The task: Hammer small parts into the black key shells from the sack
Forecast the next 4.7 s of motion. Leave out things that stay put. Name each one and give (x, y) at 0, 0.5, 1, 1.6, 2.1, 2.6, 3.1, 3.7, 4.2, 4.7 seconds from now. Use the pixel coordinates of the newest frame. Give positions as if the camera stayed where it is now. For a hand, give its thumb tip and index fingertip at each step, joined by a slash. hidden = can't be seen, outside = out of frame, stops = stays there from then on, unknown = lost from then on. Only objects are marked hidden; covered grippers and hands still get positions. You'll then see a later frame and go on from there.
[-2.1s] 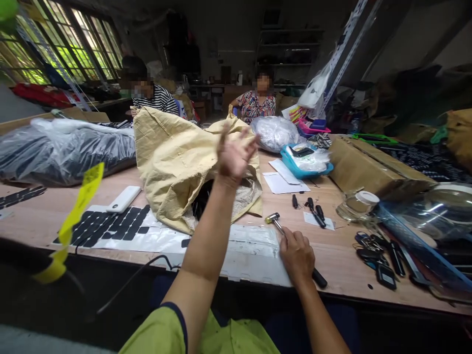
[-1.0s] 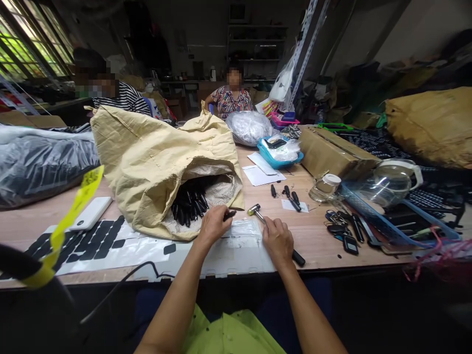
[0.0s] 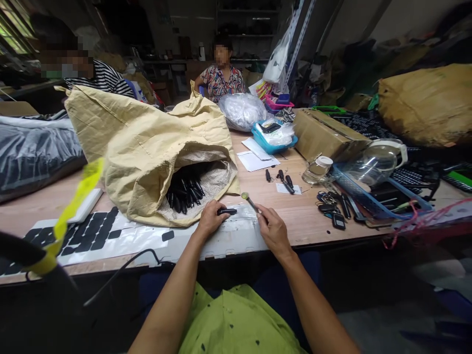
small hammer with black handle: (264, 218) (251, 229) (255, 228) (267, 220) (268, 219) (268, 221) (269, 220) (268, 219) (266, 218) (252, 231)
black key shell: (228, 211) (226, 211) (227, 212) (234, 220) hidden hidden hidden hidden hidden hidden
left hand: (226, 215)/(227, 210) (227, 214)/(229, 212) (227, 214)/(229, 212) (233, 224)/(235, 223) (248, 279)/(247, 277) (239, 272)/(241, 260) (197, 198)/(194, 203) (222, 212)/(223, 211) (228, 216)/(229, 213) (227, 215)/(229, 215)
right hand: (260, 214)/(252, 205) (246, 225)/(237, 216) (252, 223)/(243, 215) (259, 212)/(254, 205) (260, 213)/(255, 205) (261, 212)/(256, 205) (261, 212)/(255, 205) (260, 212)/(255, 205) (261, 213)/(254, 205) (247, 227)/(237, 218)

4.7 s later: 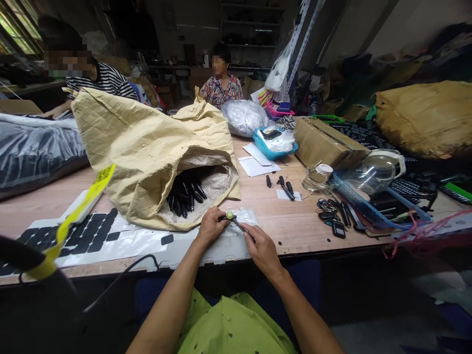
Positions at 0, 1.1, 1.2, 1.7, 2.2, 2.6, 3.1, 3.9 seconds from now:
small hammer with black handle: (251, 236) (272, 221) (272, 222) (272, 223) (272, 222) (270, 222) (271, 222) (254, 235)
black key shell: (225, 218) (243, 241) (253, 290) hidden hidden hidden hidden hidden
black key shell: hidden hidden hidden hidden hidden (212, 198) (231, 217) (228, 221)
left hand: (227, 219)/(229, 219) (242, 247)/(244, 244) (252, 296)/(255, 292) (237, 300)/(241, 284) (205, 191)/(200, 197) (213, 203)/(210, 203) (226, 221)/(225, 218) (229, 223)/(232, 221)
right hand: (247, 232)/(237, 223) (264, 214)/(260, 206) (264, 213)/(260, 206) (264, 213)/(260, 206) (263, 214)/(259, 206) (263, 214)/(258, 206) (263, 213)/(259, 205) (248, 233)/(239, 220)

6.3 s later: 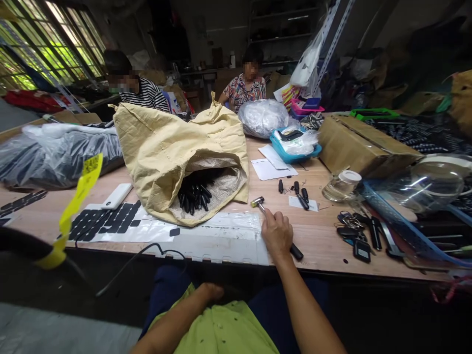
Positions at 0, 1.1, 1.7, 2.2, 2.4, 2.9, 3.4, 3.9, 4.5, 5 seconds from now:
small hammer with black handle: (276, 228) (282, 228) (280, 229) (277, 232) (279, 232) (280, 231) (280, 230) (279, 230) (268, 242) (259, 247)
black key shell: hidden hidden (241, 205) (280, 183) (264, 185) stops
black key shell: hidden hidden hidden hidden hidden (218, 194) (240, 224) stops
left hand: (233, 303)/(231, 300) (212, 203)/(207, 202) (244, 204)/(248, 201) (286, 193)/(286, 185) (257, 196)/(260, 191) (216, 195)/(220, 194) (240, 227)/(244, 219) (237, 226)/(239, 222) (239, 227)/(240, 223) (237, 225)/(239, 226)
right hand: (267, 220)/(265, 211) (274, 220)/(272, 215) (271, 219)/(270, 216) (270, 221)/(269, 216) (271, 221)/(270, 218) (271, 221)/(269, 217) (270, 220)/(270, 217) (270, 219)/(269, 216) (262, 234)/(255, 223) (254, 241)/(244, 226)

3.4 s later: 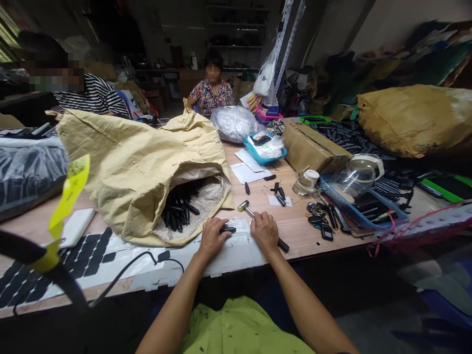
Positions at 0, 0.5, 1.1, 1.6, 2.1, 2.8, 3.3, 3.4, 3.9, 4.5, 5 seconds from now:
small hammer with black handle: (263, 227) (262, 227) (256, 241) (250, 248) (254, 244) (265, 231) stops
black key shell: (228, 229) (226, 229) (227, 230) (225, 229) (225, 230) (250, 284) hidden hidden hidden hidden hidden
black key shell: hidden hidden hidden hidden hidden hidden hidden hidden hidden (217, 220) (227, 229)
left hand: (228, 232)/(230, 223) (225, 231)/(226, 227) (227, 232)/(228, 228) (225, 231)/(227, 231) (225, 231)/(228, 230) (243, 284)/(247, 280) unknown
right hand: (254, 219)/(253, 216) (254, 219)/(252, 215) (251, 235)/(243, 225) (244, 243)/(233, 231) (248, 240)/(238, 229) (257, 224)/(250, 216) stops

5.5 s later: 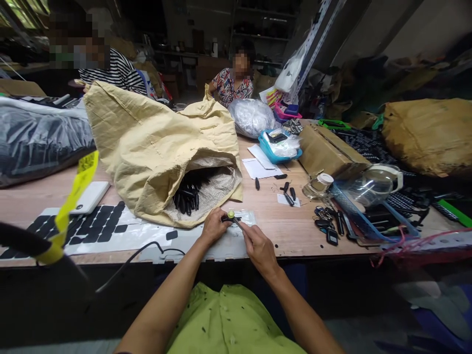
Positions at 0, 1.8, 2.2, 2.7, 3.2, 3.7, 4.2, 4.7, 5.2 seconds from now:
small hammer with black handle: (252, 238) (268, 220) (268, 218) (268, 219) (267, 219) (267, 221) (265, 220) (267, 220) (250, 238)
black key shell: (228, 218) (237, 273) (237, 250) (230, 243) (224, 284) hidden hidden hidden hidden
black key shell: hidden hidden hidden hidden hidden hidden (197, 198) (226, 219) (226, 219)
left hand: (228, 222)/(228, 221) (240, 278)/(238, 283) (238, 247)/(241, 249) (231, 238)/(234, 238) (236, 276)/(228, 283) (221, 233)/(221, 235) (196, 203)/(201, 199) (226, 222)/(227, 218) (229, 223)/(229, 220)
right hand: (245, 232)/(236, 222) (260, 213)/(257, 206) (260, 212)/(258, 205) (260, 213)/(257, 205) (260, 212)/(257, 205) (260, 213)/(256, 206) (259, 213)/(256, 206) (260, 213)/(256, 205) (245, 232)/(237, 221)

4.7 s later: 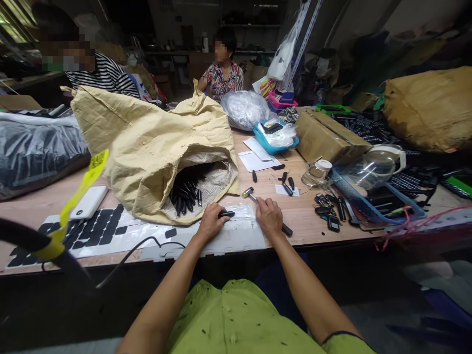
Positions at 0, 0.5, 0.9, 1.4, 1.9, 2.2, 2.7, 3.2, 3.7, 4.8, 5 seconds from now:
small hammer with black handle: (268, 212) (250, 231) (254, 231) (274, 212) (272, 211) (271, 211) (271, 210) (269, 211) (258, 222) (278, 214) (274, 211)
black key shell: (226, 214) (226, 214) (229, 215) (231, 216) (245, 272) hidden hidden hidden hidden hidden hidden
left hand: (226, 217)/(227, 214) (229, 218)/(229, 216) (230, 218)/(231, 215) (231, 217)/(230, 215) (248, 277)/(247, 273) (245, 291)/(241, 282) (203, 196)/(202, 196) (229, 217)/(230, 213) (231, 217)/(231, 214) (236, 219)/(234, 217) (236, 218)/(233, 216)
right hand: (260, 206)/(255, 199) (245, 226)/(236, 216) (248, 227)/(239, 216) (265, 203)/(262, 197) (263, 204)/(261, 197) (263, 203)/(260, 197) (262, 204)/(260, 197) (262, 203)/(259, 197) (253, 216)/(245, 206) (267, 205)/(262, 199) (266, 203)/(263, 197)

